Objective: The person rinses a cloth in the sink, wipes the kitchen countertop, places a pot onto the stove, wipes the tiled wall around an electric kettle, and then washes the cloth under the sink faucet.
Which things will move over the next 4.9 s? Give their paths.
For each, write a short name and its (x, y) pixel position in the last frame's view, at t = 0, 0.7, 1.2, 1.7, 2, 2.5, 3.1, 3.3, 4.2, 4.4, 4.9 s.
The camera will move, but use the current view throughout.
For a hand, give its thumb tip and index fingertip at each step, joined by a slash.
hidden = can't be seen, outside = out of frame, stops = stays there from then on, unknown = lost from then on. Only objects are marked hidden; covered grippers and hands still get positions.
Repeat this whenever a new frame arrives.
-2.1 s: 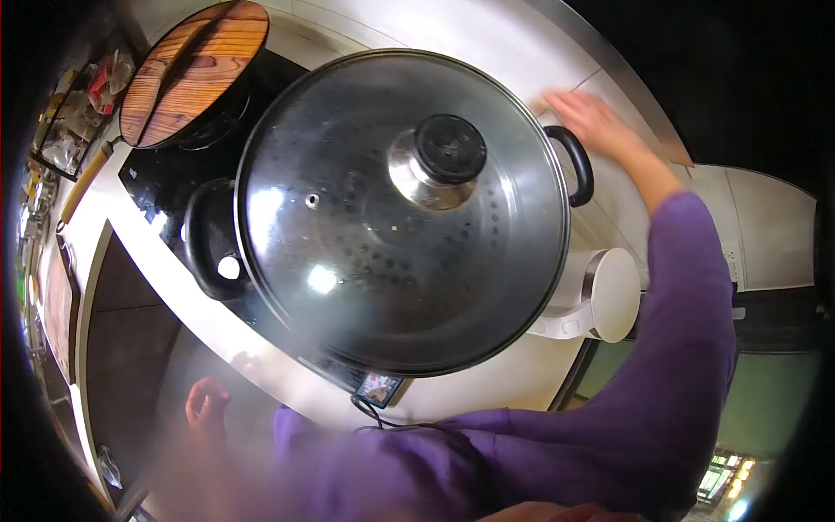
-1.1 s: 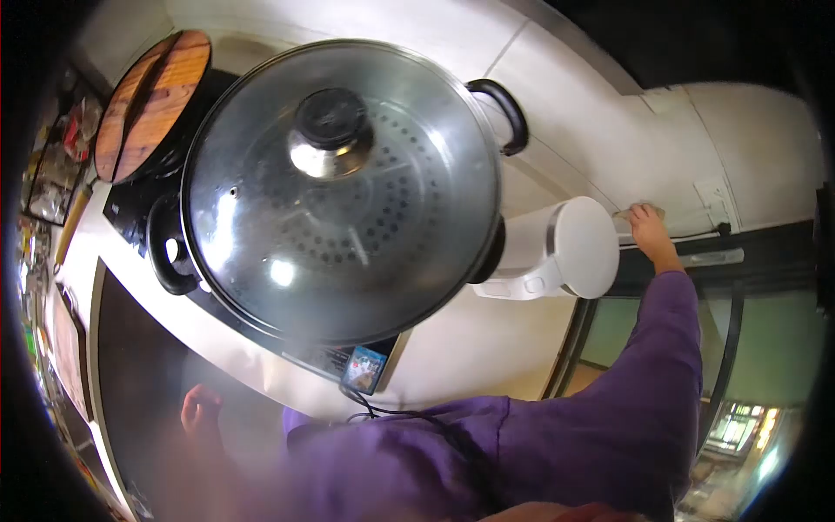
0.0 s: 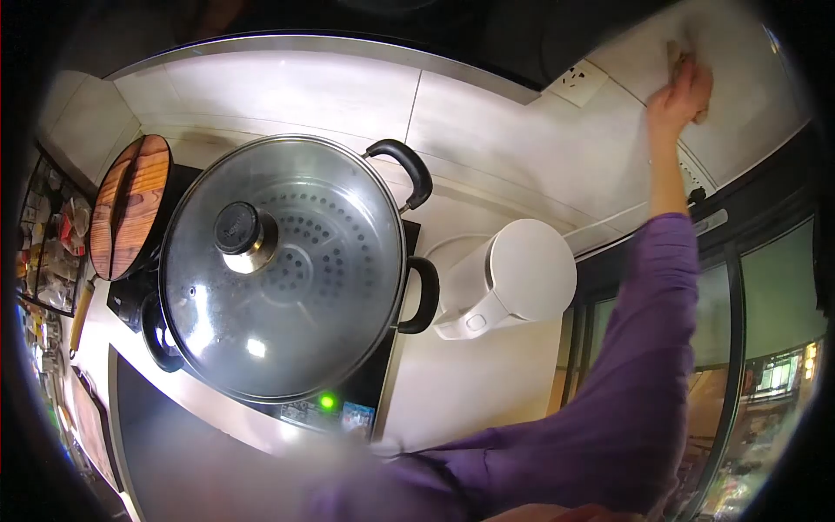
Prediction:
beige cleaning cloth: (684, 73) (645, 175) (674, 15) (732, 46) (752, 69) (760, 56) (721, 155) (660, 45) (618, 151) (605, 198) (570, 182)
left hand: (214, 448)/(219, 435) (197, 457)/(202, 437) (201, 457)/(207, 436) (199, 458)/(201, 440) (198, 462)/(202, 452) (208, 469)/(209, 449) (197, 466)/(200, 445) (193, 463)/(197, 443) (199, 450)/(205, 431) (193, 456)/(197, 437) (200, 455)/(205, 434)
right hand: (672, 81)/(680, 59) (629, 177)/(647, 172) (618, 1)/outside (703, 36)/(718, 26) (726, 50)/(740, 48) (738, 46)/(754, 39) (704, 125)/(718, 122) (637, 66)/(652, 55) (606, 158)/(629, 140) (598, 187)/(611, 183) (577, 174)/(572, 171)

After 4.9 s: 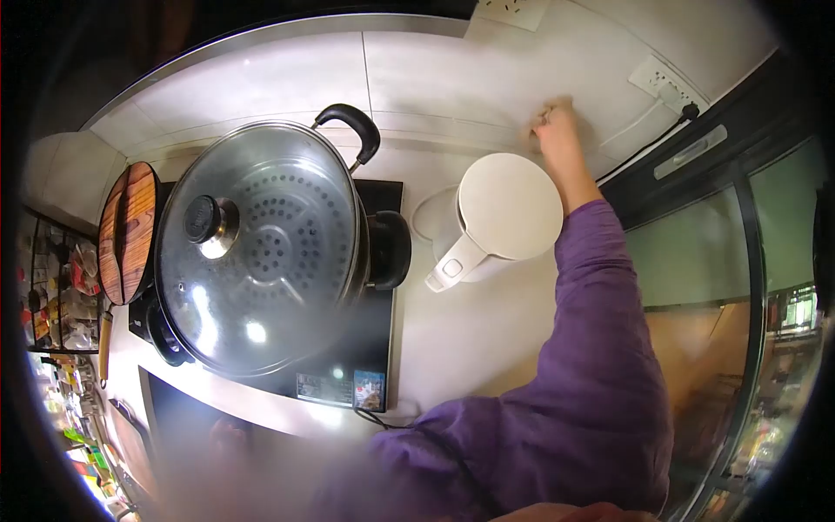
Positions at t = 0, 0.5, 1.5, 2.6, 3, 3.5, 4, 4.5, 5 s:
beige cleaning cloth: (551, 115) (644, 180) (569, 163) (518, 149) (562, 103) (493, 136) (612, 78) (157, 517) hidden
left hand: (218, 442)/(223, 423) (226, 447)/(228, 425) (227, 421)/(228, 402) (226, 421)/(228, 404) (225, 435)/(228, 417) (226, 435)/(229, 425) (221, 478)/(226, 466) outside unknown
right hand: (556, 105)/(551, 103) (653, 174)/(650, 162) (538, 149)/(566, 148) (518, 148)/(522, 143) (547, 113)/(564, 104) (500, 148)/(494, 138) (617, 75)/(613, 55) outside/(142, 520) unknown

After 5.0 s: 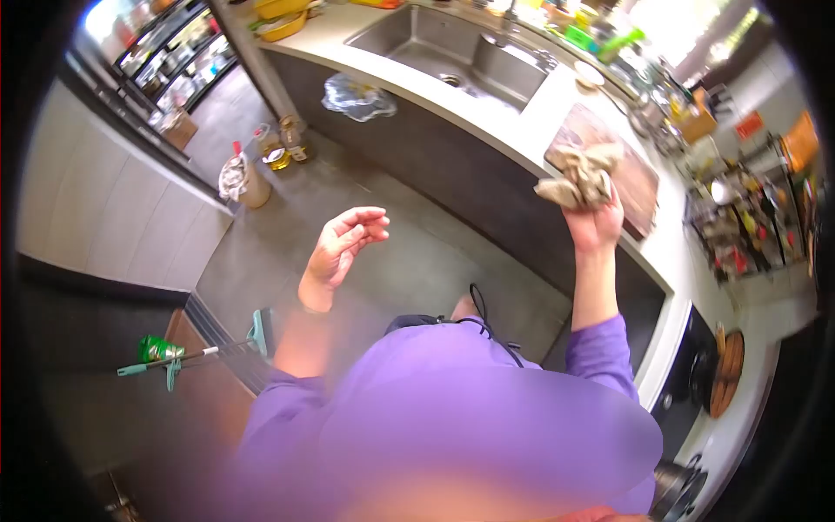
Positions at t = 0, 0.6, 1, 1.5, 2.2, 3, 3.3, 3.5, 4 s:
beige cleaning cloth: (581, 176) (467, 51) (494, 52) (504, 41) (501, 48) (461, 57) (466, 59) (467, 65) hidden
steel wool scrubber: hidden (468, 107) (468, 107) (471, 100) (413, 77) (383, 67) stops
left hand: (362, 224)/(379, 210) (353, 69)/(361, 72) (372, 19)/(382, 22) (450, 71)/(455, 70) (414, 64)/(415, 66) (468, 60)/(475, 61) (451, 50)/(472, 54) (456, 54)/(474, 56) (467, 56)/(479, 60)
right hand: (610, 178)/(596, 159) (491, 34)/(483, 37) (506, 32)/(511, 36) (514, 29)/(513, 28) (510, 30)/(514, 27) (464, 57)/(467, 58) (459, 56)/(458, 50) (482, 58)/(486, 59) (471, 71)/(468, 80)

